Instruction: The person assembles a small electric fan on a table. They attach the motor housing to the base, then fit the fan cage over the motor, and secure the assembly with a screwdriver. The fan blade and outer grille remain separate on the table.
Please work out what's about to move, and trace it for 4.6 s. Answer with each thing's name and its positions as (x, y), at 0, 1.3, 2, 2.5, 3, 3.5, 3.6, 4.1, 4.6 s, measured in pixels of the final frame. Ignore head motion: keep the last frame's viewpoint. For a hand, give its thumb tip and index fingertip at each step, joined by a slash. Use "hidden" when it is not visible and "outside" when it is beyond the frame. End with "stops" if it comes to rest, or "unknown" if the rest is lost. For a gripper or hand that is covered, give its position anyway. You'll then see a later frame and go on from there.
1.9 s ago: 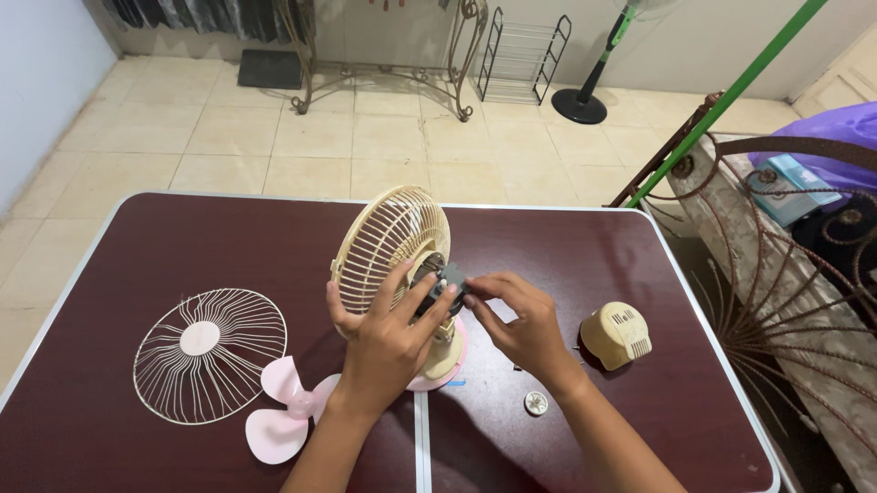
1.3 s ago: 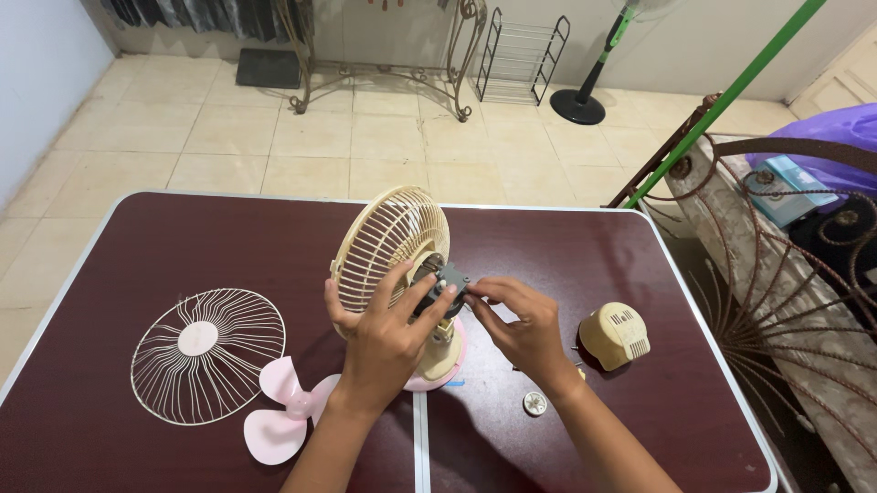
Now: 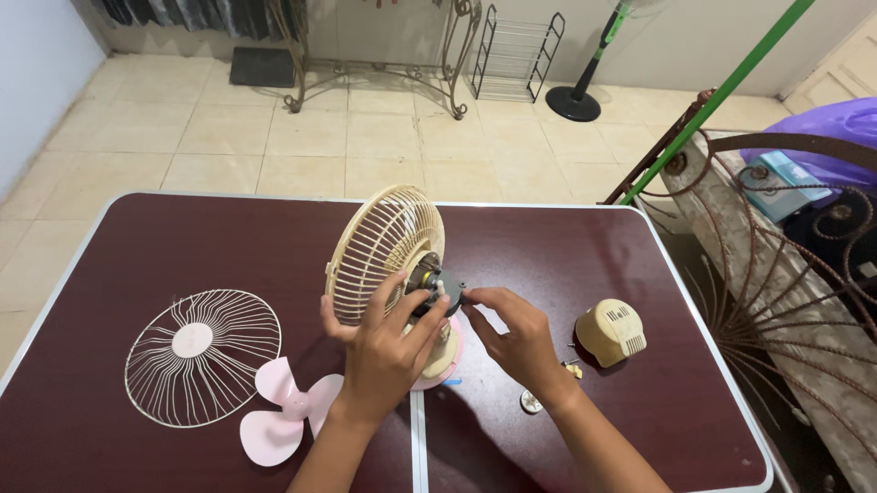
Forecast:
small metal screw: hidden hidden hidden hidden hidden hidden (530, 340) (538, 312) (507, 295)
left hand: (444, 324)/(446, 302) (520, 387)/(537, 339) (520, 358)/(540, 325) (503, 353)/(534, 332) (481, 363)/(511, 339) (487, 363)/(525, 337) (492, 365)/(529, 336) (508, 370)/(543, 337) (479, 349)/(490, 302)
right hand: (465, 311)/(467, 293) (529, 342)/(524, 318) (585, 350)/(586, 334) (570, 365)/(571, 354) (536, 359)/(524, 351) (531, 346)/(532, 343) (533, 344)/(535, 343) (542, 323)/(540, 313) (515, 301)/(513, 291)

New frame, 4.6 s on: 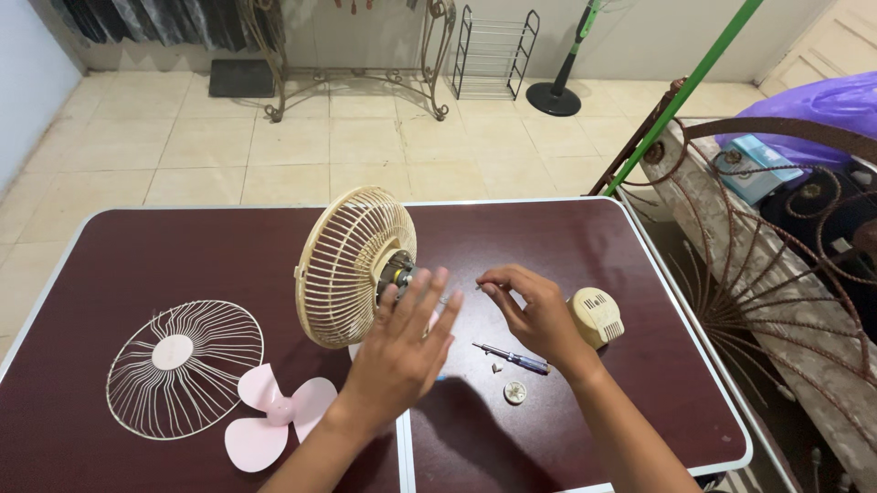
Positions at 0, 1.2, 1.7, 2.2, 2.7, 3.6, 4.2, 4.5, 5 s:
blue-handled screwdriver: (514, 359) (514, 359) (514, 359) (514, 359) (514, 359) (514, 359) (519, 360) (527, 340) (526, 298)
small metal screw: (478, 285) (425, 283) (428, 283) (433, 280) stops
left hand: (451, 338)/(457, 291) (418, 324)/(422, 289) (417, 321)/(426, 285) (419, 326)/(425, 286) (433, 334)/(424, 286) (498, 368)/(509, 325) (499, 369)/(511, 326) (498, 369)/(511, 326) (474, 361)/(492, 320)
right hand: (485, 290)/(482, 280) (444, 285)/(431, 276) (433, 284)/(429, 273) (440, 282)/(434, 276) (458, 301)/(450, 277) (519, 349)/(517, 330) (527, 366)/(533, 356) (532, 350)/(536, 342) (538, 309)/(545, 292)

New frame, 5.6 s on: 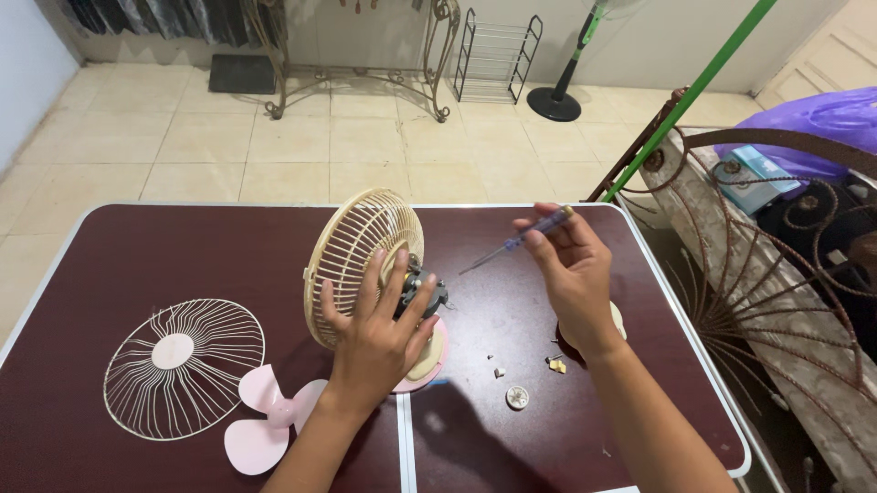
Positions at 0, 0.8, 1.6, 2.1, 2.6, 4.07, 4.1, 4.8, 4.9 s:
blue-handled screwdriver: (517, 241) (453, 238) (424, 239) (420, 239) (425, 241) (428, 245) (427, 243) stops
left hand: (437, 321)/(433, 278) (427, 321)/(428, 296) (426, 321)/(428, 298) (430, 316)/(431, 292) stops
right hand: (529, 238)/(531, 212) (465, 236)/(465, 197) (433, 237)/(426, 185) (429, 224)/(418, 186) (433, 216)/(427, 191) (422, 222)/(420, 202) (424, 220)/(420, 199) (433, 223)/(420, 199) (427, 227)/(419, 206)

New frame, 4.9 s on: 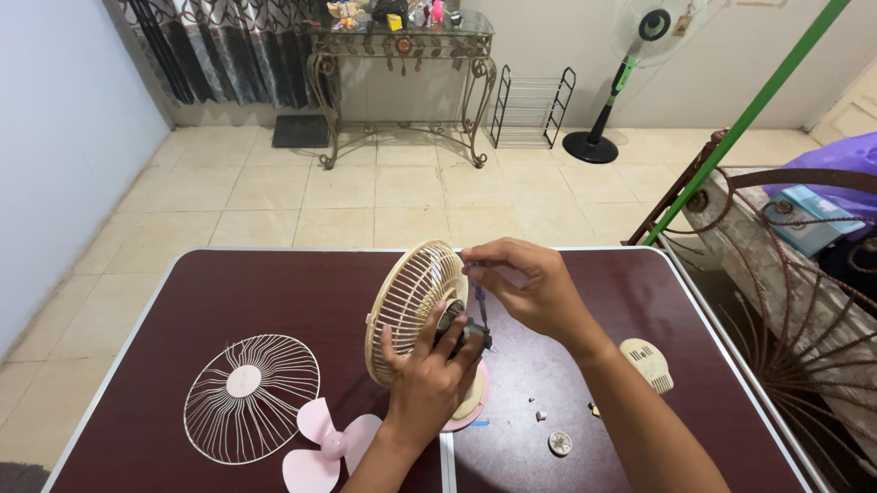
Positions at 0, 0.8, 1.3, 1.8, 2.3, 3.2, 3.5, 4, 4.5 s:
right hand: (474, 276)/(466, 258) (489, 284)/(490, 263) (487, 283)/(487, 266) (485, 279)/(486, 262) (484, 288)/(484, 266) (490, 290)/(482, 273) (495, 284)/(491, 271) (491, 292)/(490, 280) (478, 291)/(476, 273)

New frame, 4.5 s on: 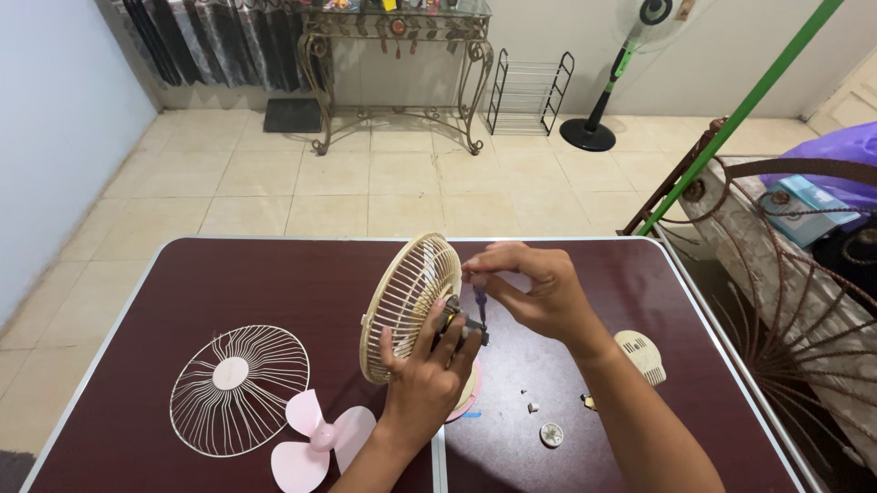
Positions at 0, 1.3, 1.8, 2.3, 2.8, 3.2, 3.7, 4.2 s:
blue-handled screwdriver: (480, 292) (505, 300) (556, 319) (566, 330) (591, 330) (600, 356) (588, 380) (586, 392)
left hand: (466, 360)/(477, 335) (469, 355)/(476, 330) (473, 358)/(477, 328) (479, 358)/(477, 325) (541, 392)/(538, 346) (555, 410)/(556, 362) stops
right hand: (475, 283)/(472, 265) (510, 291)/(511, 261) (558, 329)/(556, 304) (576, 343)/(563, 320) (589, 353)/(589, 335) (587, 378)/(592, 359) (576, 403)/(579, 387) (575, 412)/(580, 401)

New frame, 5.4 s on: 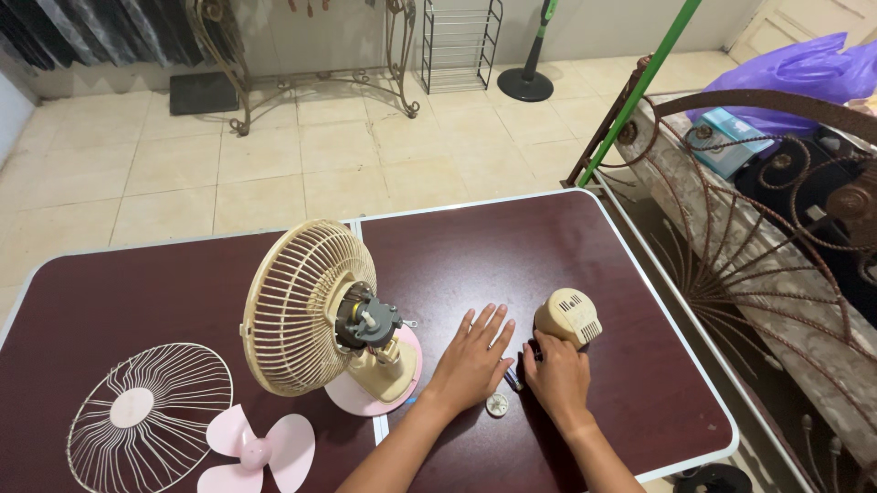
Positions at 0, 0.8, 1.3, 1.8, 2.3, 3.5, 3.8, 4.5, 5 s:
small metal screw: hidden hidden hidden (523, 334) (514, 331) (375, 345) (308, 362) (201, 370) hidden
left hand: (511, 363)/(512, 322) (512, 364)/(513, 325) (469, 353)/(494, 315) (444, 343)/(478, 306) (450, 356)/(484, 309) (363, 345)/(355, 280) (361, 361)/(331, 288) (345, 363)/(309, 290) (335, 364)/(308, 291)
right hand: (526, 347)/(534, 334) (526, 346)/(526, 340) (528, 345)/(524, 341) (531, 340)/(530, 327) (530, 332)/(526, 318) (456, 318)/(470, 259) (419, 322)/(424, 259) (349, 334)/(334, 313) (337, 342)/(321, 322)

